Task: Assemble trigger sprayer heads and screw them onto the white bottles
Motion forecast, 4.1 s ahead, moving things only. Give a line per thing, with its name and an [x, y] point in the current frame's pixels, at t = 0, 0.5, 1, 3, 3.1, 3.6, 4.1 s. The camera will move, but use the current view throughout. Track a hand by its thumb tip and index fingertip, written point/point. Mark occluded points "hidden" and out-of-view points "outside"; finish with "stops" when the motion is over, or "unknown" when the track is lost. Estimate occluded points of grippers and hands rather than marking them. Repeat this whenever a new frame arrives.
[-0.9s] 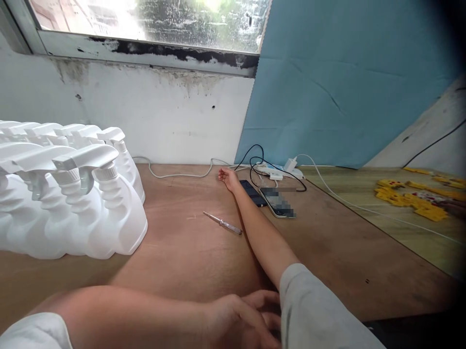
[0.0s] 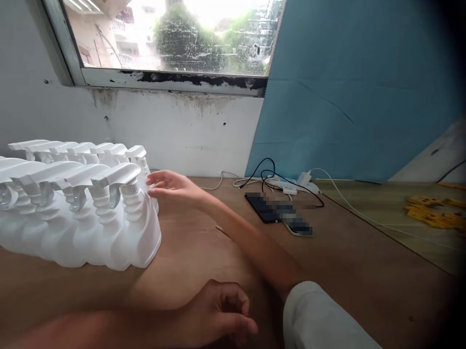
white plastic bottle: [141, 233] [191, 213] [252, 182] [213, 161] [213, 163] [218, 162] [217, 162]
white trigger sprayer head: [121, 176] [193, 150] [276, 128] hidden hidden outside [440, 77]
thin plastic dip tube: hidden hidden hidden hidden hidden [350, 146] [326, 149]
left hand: [260, 328]/[243, 317] [237, 283]/[242, 272] [256, 185]/[242, 169] [217, 167]/[211, 162] [217, 167]/[211, 163] [218, 173]/[212, 169] [218, 174]/[213, 172]
right hand: [149, 193]/[146, 179] [189, 171]/[189, 163] [268, 133]/[275, 132] unknown

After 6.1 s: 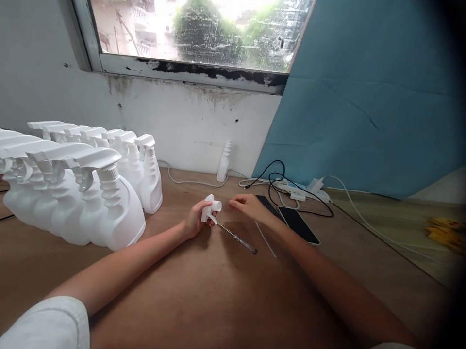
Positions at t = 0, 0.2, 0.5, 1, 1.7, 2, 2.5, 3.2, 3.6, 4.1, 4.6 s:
white trigger sprayer head: [211, 208] [208, 210] [207, 211] [207, 209] [208, 209] [207, 209] [206, 209] [210, 208] [206, 210] [219, 220] [218, 215]
small white ring gasket: hidden hidden hidden hidden hidden hidden hidden hidden hidden [224, 224] [225, 243]
clear-handled screwdriver: [240, 239] [239, 239] [233, 205] [235, 204] [228, 209] [222, 210] [228, 210] [234, 205] [232, 205] [242, 213] [243, 217]
left hand: [213, 202]/[216, 207] [209, 196]/[212, 208] [210, 200]/[209, 209] [209, 198]/[208, 211] [210, 199]/[209, 209] [209, 198]/[207, 210] [210, 198]/[207, 211] [213, 197]/[209, 212] [211, 198]/[209, 212] [224, 209]/[216, 217] [216, 209]/[215, 211]
right hand: [230, 203]/[231, 209] [232, 241]/[241, 237] [235, 212]/[233, 215] [233, 207]/[230, 208] [230, 211]/[231, 214] [230, 219]/[227, 219] [228, 211]/[230, 216] [231, 208]/[227, 211] [230, 207]/[226, 210] [240, 217]/[237, 220] [253, 222]/[240, 221]

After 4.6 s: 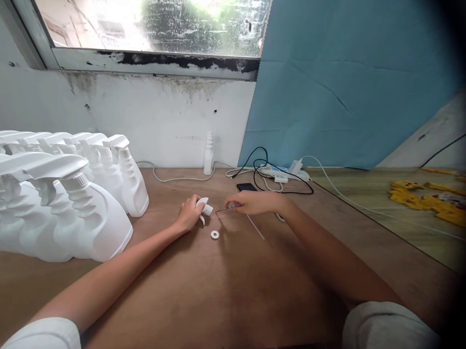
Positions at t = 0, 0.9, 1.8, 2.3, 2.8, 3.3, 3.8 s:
white trigger sprayer head: [205, 208] [208, 212] [207, 216] stops
small white ring gasket: [215, 234] [220, 214] stops
clear-handled screwdriver: [229, 207] [224, 226] stops
white plastic bottle: [103, 222] [103, 222] [118, 219] [223, 172] [216, 177] stops
white trigger sprayer head: [60, 170] [60, 170] [100, 154] [247, 116] [234, 118] [231, 119] [221, 118]
right hand: [239, 210]/[227, 211] [226, 219]/[225, 223] [100, 181]/[117, 171] [237, 123]/[242, 128] [227, 126]/[234, 132] [224, 126]/[233, 133] [224, 127]/[219, 133]

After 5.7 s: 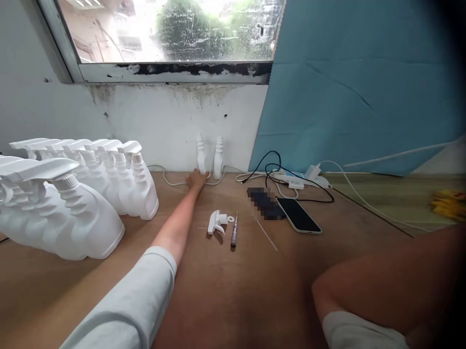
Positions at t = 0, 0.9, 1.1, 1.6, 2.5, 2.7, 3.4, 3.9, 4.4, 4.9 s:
clear-handled screwdriver: [234, 232] [234, 232] [234, 232] [234, 232] [234, 232] [234, 232] [234, 232] [234, 232] [226, 233] [236, 188]
white trigger sprayer head: hidden [381, 59] [218, 172] [199, 209] [198, 215] [198, 214] [184, 206] [191, 209] [188, 216] [191, 218]
thin plastic dip tube: hidden [340, 189] [297, 228] [258, 255] [252, 231] [250, 228] [256, 242] [238, 238] stops
left hand: [205, 172]/[199, 173] [216, 181]/[213, 182] [211, 197]/[210, 203] [196, 206]/[199, 209] [207, 216]/[204, 213] [206, 213]/[206, 216] [186, 195]/[189, 210] [188, 199]/[194, 205] [191, 207]/[194, 213] [196, 207]/[197, 216]

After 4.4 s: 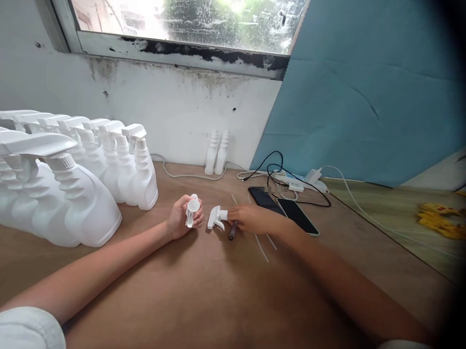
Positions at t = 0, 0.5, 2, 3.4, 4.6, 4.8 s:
clear-handled screwdriver: [232, 230] [249, 185] [232, 222] [245, 219] [242, 210] [243, 212]
white trigger sprayer head: [192, 209] [192, 213] [196, 217] [204, 222] stops
left hand: [196, 200]/[199, 207] [201, 201]/[201, 210] [203, 199]/[197, 218] [212, 203]/[200, 217] [217, 207]/[215, 218] [218, 206]/[213, 216]
right hand: [242, 222]/[235, 231] [246, 191]/[248, 186] [222, 215]/[236, 227] [230, 215]/[243, 225] [230, 209]/[244, 216] [232, 209]/[248, 216]

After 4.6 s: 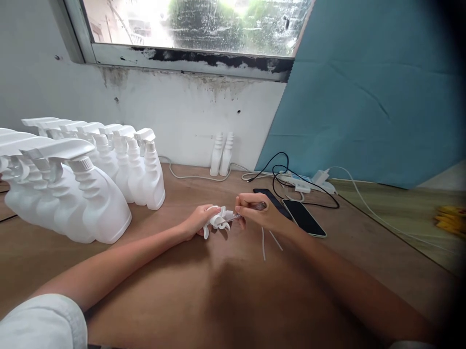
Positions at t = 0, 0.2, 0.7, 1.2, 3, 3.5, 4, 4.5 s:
clear-handled screwdriver: [248, 209] [248, 212] [246, 220] [250, 209] [240, 220] stops
white trigger sprayer head: [213, 220] [215, 220] [209, 219] [210, 217] hidden [199, 215] hidden hidden
small white ring gasket: hidden [227, 233] [231, 235] [237, 223] hidden hidden hidden hidden
white bottle with trigger sprayer: [101, 199] [101, 199] [101, 199] [101, 199] [101, 199] [195, 159] [226, 178] [225, 176]
left hand: [223, 208]/[220, 218] [224, 207]/[219, 216] [217, 206]/[208, 215] [217, 207]/[213, 213] [209, 208]/[209, 203] unknown
right hand: [236, 209]/[250, 217] [238, 210]/[254, 216] [242, 220]/[254, 221] [241, 215]/[254, 214] [72, 185]/[93, 158] [205, 110]/[205, 105] [242, 130]/[246, 142] [253, 130]/[238, 137]

